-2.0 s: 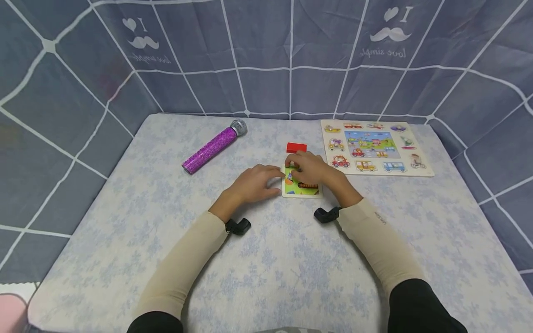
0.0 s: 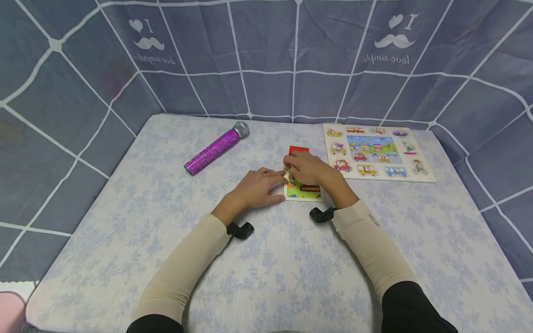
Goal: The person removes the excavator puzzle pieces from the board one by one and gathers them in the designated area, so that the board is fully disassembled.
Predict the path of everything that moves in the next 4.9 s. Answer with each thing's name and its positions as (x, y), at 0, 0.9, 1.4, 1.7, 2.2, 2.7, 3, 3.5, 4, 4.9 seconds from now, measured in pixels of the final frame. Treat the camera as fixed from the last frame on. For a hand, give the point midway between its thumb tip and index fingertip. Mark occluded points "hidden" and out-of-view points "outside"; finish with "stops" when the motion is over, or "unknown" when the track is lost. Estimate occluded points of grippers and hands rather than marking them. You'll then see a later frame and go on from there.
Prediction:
green corner puzzle piece with excavator arm joint: (289, 175) (303, 169) (344, 188) (345, 189) (344, 190) hidden hidden hidden hidden (345, 190)
puzzle piece with excavator cab window: (305, 174) (305, 174) (305, 174) (305, 174) (305, 174) (303, 176) (302, 174) (304, 174) (306, 173) (335, 173)
right hand: (286, 170) (298, 170) (339, 191) (339, 193) (338, 190) (300, 176) (294, 176) (295, 176) (300, 171) (338, 174)

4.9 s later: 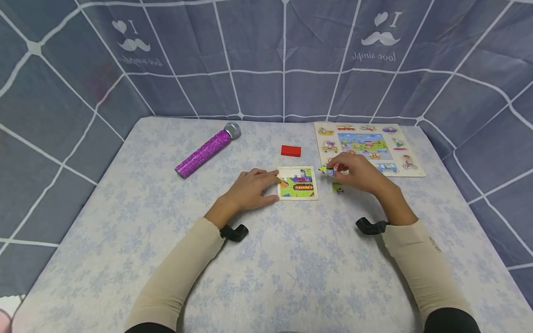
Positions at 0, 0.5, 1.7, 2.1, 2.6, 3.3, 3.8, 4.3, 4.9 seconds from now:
puzzle piece with excavator cab window: (327, 171) (355, 189) stops
green corner puzzle piece with purple cab edge: (308, 173) (308, 173) (308, 173) (308, 173) (307, 174) (308, 173) (307, 172) (308, 171) (367, 180)
right hand: (330, 172) (357, 191) (351, 180) (306, 175) (300, 177) (300, 177) (300, 173) (302, 171) (367, 179)

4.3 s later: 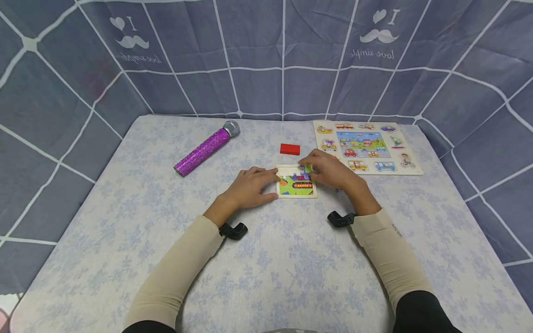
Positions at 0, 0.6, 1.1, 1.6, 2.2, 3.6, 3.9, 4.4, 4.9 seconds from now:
green corner puzzle piece with purple cab edge: (307, 169) (366, 178) (370, 187) (370, 186) hidden (369, 187) stops
green puzzle piece with orange excavator bucket: (285, 181) (285, 181) (285, 181) (285, 181) (285, 181) (286, 181) (285, 179) (328, 192) (338, 202)
right hand: (302, 169) (366, 177) (371, 189) (370, 186) (304, 177) (286, 179) (287, 177) (329, 191) (340, 202)

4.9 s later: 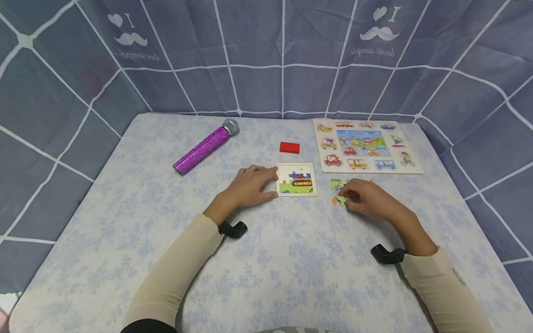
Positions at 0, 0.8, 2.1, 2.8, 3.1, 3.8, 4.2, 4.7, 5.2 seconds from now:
purple and red excavator body puzzle piece: (297, 179) (297, 179) (297, 178) (297, 178) (297, 178) (297, 176) (296, 175) (297, 176) (309, 163)
right hand: (341, 200) (342, 199) (292, 179) (291, 178) (292, 178) (294, 176) (295, 174) (295, 174) (309, 161)

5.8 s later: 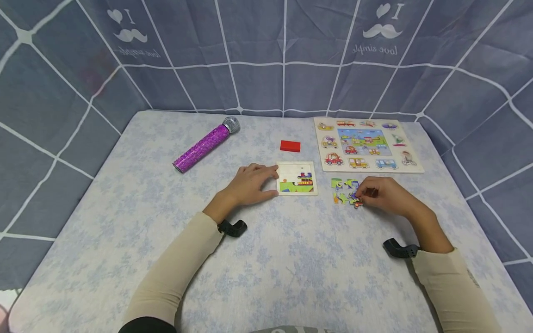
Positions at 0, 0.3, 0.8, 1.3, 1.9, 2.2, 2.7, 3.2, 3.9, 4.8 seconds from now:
puzzle piece with excavator rear and track: (306, 179) (306, 179) (306, 179) (306, 179) (305, 179) (305, 179) (306, 179) (308, 175) (377, 197) (374, 199)
right hand: (356, 199) (356, 199) (358, 198) (322, 180) (301, 179) (301, 180) (303, 179) (307, 174) (376, 198) (373, 202)

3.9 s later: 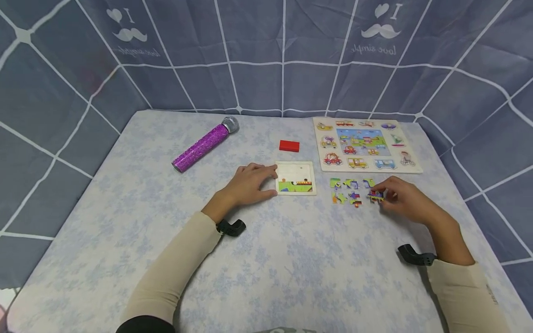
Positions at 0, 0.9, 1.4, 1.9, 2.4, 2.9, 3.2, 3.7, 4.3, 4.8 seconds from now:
green corner puzzle piece with blue patch: (285, 187) (285, 187) (285, 187) (284, 186) (284, 186) (285, 186) (284, 186) (290, 179) (341, 213) (340, 213)
right hand: (375, 197) (372, 201) (349, 188) (282, 184) (283, 186) (284, 183) (284, 183) (290, 175) (343, 210) (341, 214)

